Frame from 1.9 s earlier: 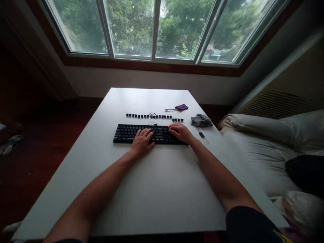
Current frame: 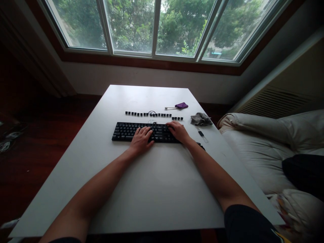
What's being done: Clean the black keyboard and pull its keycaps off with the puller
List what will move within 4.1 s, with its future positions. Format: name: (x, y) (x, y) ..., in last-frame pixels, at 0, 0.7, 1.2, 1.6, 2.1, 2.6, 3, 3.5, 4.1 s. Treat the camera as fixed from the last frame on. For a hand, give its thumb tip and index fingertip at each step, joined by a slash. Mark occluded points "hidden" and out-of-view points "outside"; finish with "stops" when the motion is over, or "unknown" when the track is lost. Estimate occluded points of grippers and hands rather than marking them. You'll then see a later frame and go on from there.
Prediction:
black keycap: (173, 118) (173, 118) (173, 118) (173, 118) (173, 118) (173, 118) (173, 118) (174, 118) (170, 125)
right hand: (170, 128)/(165, 125) (170, 128)/(166, 125) (169, 127)/(167, 125) (169, 128)/(166, 127) (163, 133)/(164, 121) (165, 130)/(164, 123) (176, 120)/(175, 117) (173, 118)/(173, 116) (172, 127)/(170, 127)

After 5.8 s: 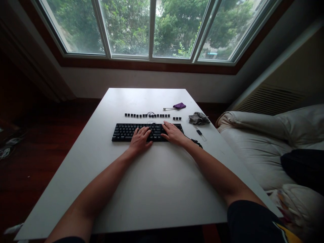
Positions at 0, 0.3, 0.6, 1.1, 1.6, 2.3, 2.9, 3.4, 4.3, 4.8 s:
black keycap: (174, 118) (174, 118) (174, 118) (174, 118) (174, 119) (173, 125) (172, 125) (172, 125) hidden hidden
right hand: (162, 133)/(162, 123) (160, 135)/(161, 124) (163, 129)/(163, 123) (175, 119)/(175, 117) (174, 119)/(174, 117) (174, 127)/(171, 126) (173, 128)/(171, 127) (170, 128)/(168, 123) (163, 132)/(165, 122) (162, 131)/(165, 122)

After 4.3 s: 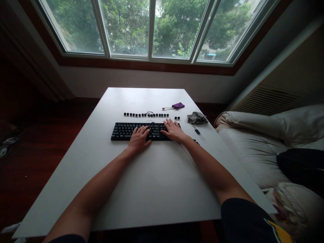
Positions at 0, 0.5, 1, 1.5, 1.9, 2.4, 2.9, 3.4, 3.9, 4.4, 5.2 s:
black keycap: (176, 118) (176, 118) (176, 118) (175, 118) (173, 122) (173, 125) (173, 125) hidden hidden hidden (173, 125)
right hand: (161, 131)/(163, 121) (160, 130)/(164, 121) (175, 117)/(175, 116) (175, 118)/(175, 116) (173, 122)/(172, 122) (175, 127)/(173, 126) (175, 128)/(172, 126) (169, 120)/(169, 123) (168, 116)/(168, 122) (166, 118)/(167, 121) (179, 120)/(179, 117)

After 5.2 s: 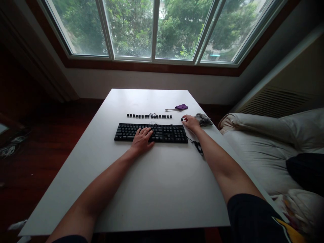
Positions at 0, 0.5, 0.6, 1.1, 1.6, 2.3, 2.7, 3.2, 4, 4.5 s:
black keycap: (182, 119) (182, 119) (181, 121) (181, 127) (180, 127) (181, 126) hidden hidden hidden hidden
right hand: (183, 122)/(183, 118) (182, 120)/(182, 119) (182, 122)/(182, 120) (181, 128)/(180, 127) (181, 129)/(179, 128) (178, 120)/(179, 123) (176, 121)/(177, 126) (181, 127)/(180, 125) (175, 128)/(175, 129) (170, 131)/(169, 132)

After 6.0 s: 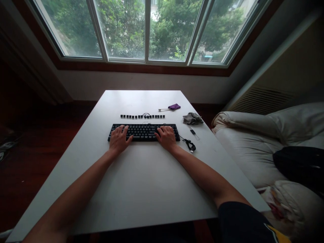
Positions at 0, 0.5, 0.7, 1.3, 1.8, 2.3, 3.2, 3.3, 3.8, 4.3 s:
black keycap: (164, 117) (164, 117) (164, 117) (163, 117) (164, 116) (164, 117) (161, 124) (160, 124) hidden hidden
left hand: (132, 136)/(130, 127) (125, 133)/(125, 131) (123, 132)/(124, 131) stops
right hand: (156, 134)/(157, 130) (159, 128)/(160, 126) (162, 120)/(162, 119) (164, 117)/(163, 116) (164, 119)/(163, 115) (164, 118)/(164, 117) (162, 125)/(161, 125) (161, 125)/(161, 125) (164, 111)/(164, 116) (161, 118)/(163, 120)

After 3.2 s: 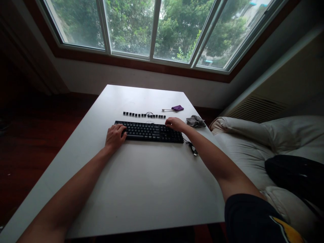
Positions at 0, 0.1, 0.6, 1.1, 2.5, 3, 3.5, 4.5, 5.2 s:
black keycap: (165, 117) (165, 117) (165, 117) (165, 117) (165, 125) (165, 124) hidden hidden hidden
left hand: (126, 132)/(127, 129) (126, 132)/(127, 128) (126, 132)/(128, 128) (126, 132)/(127, 129) (131, 134)/(134, 131) (152, 138)/(152, 130) (151, 136)/(151, 129) (148, 135)/(150, 127) (147, 135)/(149, 127)
right hand: (168, 126)/(166, 125) (166, 125)/(166, 125) (171, 111)/(170, 116) (166, 118)/(167, 121) (167, 125)/(165, 125) (167, 125)/(166, 124) (164, 124)/(164, 116) (164, 116)/(164, 114) (163, 116)/(164, 116)

